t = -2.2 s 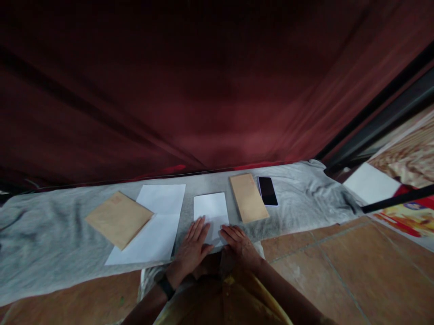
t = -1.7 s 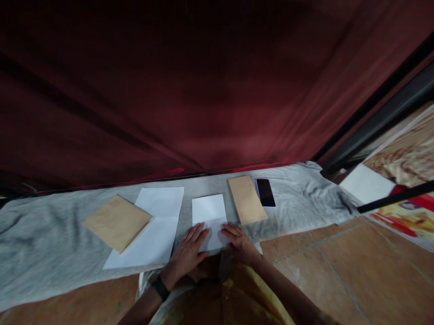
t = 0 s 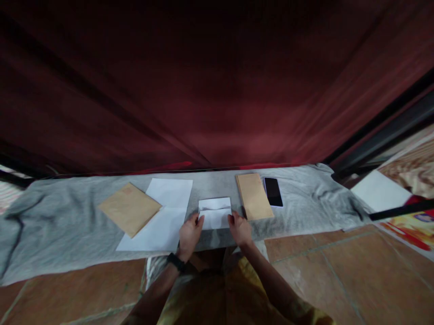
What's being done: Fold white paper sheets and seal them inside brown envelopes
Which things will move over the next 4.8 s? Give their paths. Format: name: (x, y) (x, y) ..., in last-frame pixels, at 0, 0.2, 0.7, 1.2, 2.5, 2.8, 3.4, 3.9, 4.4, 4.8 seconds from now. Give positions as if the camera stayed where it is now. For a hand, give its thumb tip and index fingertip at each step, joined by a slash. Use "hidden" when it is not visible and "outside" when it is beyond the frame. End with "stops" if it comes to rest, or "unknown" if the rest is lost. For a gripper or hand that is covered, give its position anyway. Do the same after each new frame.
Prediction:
left hand: (201, 217)/(201, 218) (202, 214)/(200, 214) (201, 213)/(200, 218) (200, 212)/(199, 215) (202, 212)/(198, 214) (202, 212)/(197, 211) (209, 218)/(203, 206) (206, 220)/(204, 206) (209, 219)/(203, 206) (217, 238)/(213, 223)
right hand: (230, 217)/(231, 217) (230, 213)/(232, 212) (228, 208)/(232, 207) (228, 206)/(232, 204) (215, 219)/(219, 206) (215, 219)/(219, 206) (218, 219)/(220, 206) (210, 213)/(212, 201) (218, 212)/(222, 199) (219, 212)/(221, 200)

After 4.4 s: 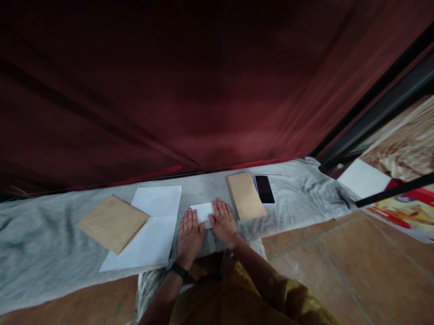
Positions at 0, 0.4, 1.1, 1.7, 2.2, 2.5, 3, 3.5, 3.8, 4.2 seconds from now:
left hand: (201, 224)/(194, 212) (211, 244)/(206, 228) (207, 220)/(200, 208) (206, 221)/(204, 208) (203, 221)/(203, 208) (206, 220)/(201, 208) (208, 239)/(207, 224) (205, 243)/(206, 226) (205, 238)/(202, 222) (206, 226)/(199, 212)
right hand: (210, 216)/(214, 203) (211, 216)/(213, 203) (212, 217)/(214, 204) (213, 219)/(214, 208) (208, 221)/(208, 209) (214, 220)/(217, 207) (216, 220)/(219, 206) (210, 240)/(211, 224) (219, 239)/(220, 222) (218, 240)/(219, 223)

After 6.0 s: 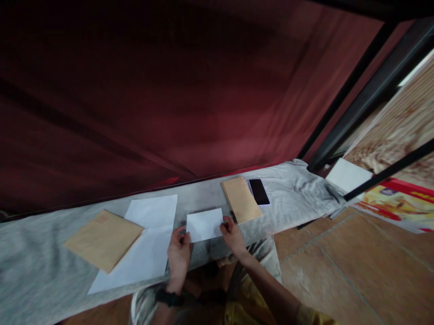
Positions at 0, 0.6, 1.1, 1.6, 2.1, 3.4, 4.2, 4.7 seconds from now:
left hand: (189, 232)/(186, 229) (189, 240)/(191, 235) (190, 239)/(192, 235) (211, 235)/(205, 222) (205, 236)/(199, 222) (211, 257)/(206, 239) (212, 258)/(206, 239) (213, 242)/(209, 227)

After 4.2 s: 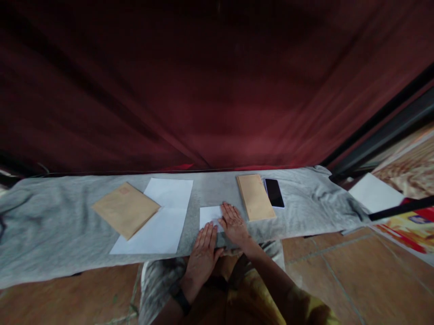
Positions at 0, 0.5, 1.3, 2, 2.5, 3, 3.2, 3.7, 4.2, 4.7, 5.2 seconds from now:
left hand: (220, 247)/(217, 228) (223, 232)/(221, 217) (221, 227)/(220, 212) (217, 237)/(217, 221) (222, 250)/(226, 231) (213, 249)/(212, 231) (218, 233)/(217, 218) (216, 227)/(215, 214) (220, 224)/(214, 210) (219, 224)/(214, 210) (223, 237)/(223, 221)
right hand: (221, 221)/(221, 207) (226, 221)/(226, 207) (227, 241)/(225, 226) (233, 244)/(233, 227) (227, 243)/(225, 227) unknown

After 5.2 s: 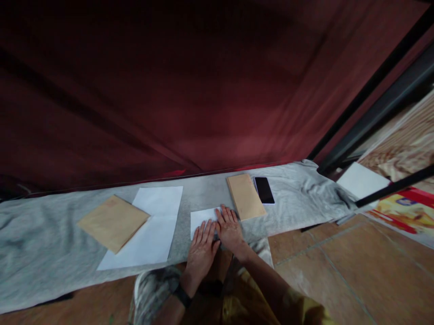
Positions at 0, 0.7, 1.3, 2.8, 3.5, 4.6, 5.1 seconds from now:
folded white paper sheet: (207, 222) (209, 221) (208, 223) (209, 222) (199, 203) (204, 224) (204, 224)
left hand: (215, 240)/(214, 224) (210, 251)/(212, 232) (204, 259)/(200, 238) (215, 256)/(214, 234) (200, 232)/(196, 214) (205, 235)/(208, 219) (205, 232)/(201, 215)
right hand: (217, 223)/(216, 211) (211, 247)/(209, 229) (224, 247)/(221, 230) (219, 214)/(216, 207) (217, 208)/(211, 207) (210, 227)/(208, 216) (210, 229)/(213, 213)

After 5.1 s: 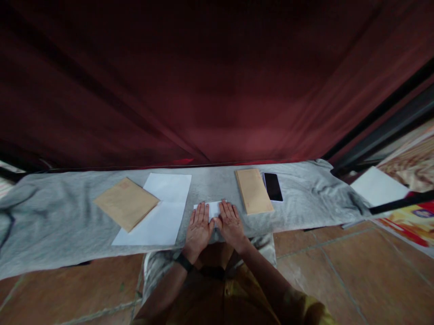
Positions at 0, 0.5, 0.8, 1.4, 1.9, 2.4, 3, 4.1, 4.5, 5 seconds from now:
left hand: (212, 221)/(208, 205) (214, 233)/(214, 216) (213, 242)/(212, 224) (211, 227)/(212, 213) (214, 221)/(211, 207) (216, 222)/(211, 207) (209, 238)/(204, 220) (218, 226)/(214, 209) (216, 225)/(212, 210) (212, 228)/(205, 213)
right hand: (217, 219)/(220, 204) (221, 219)/(224, 205) (222, 218)/(224, 204) (213, 236)/(212, 221) (221, 237)/(222, 220) (223, 220)/(223, 208) (224, 216)/(224, 203) (224, 216)/(224, 203) (220, 219)/(220, 206) (226, 225)/(228, 210)

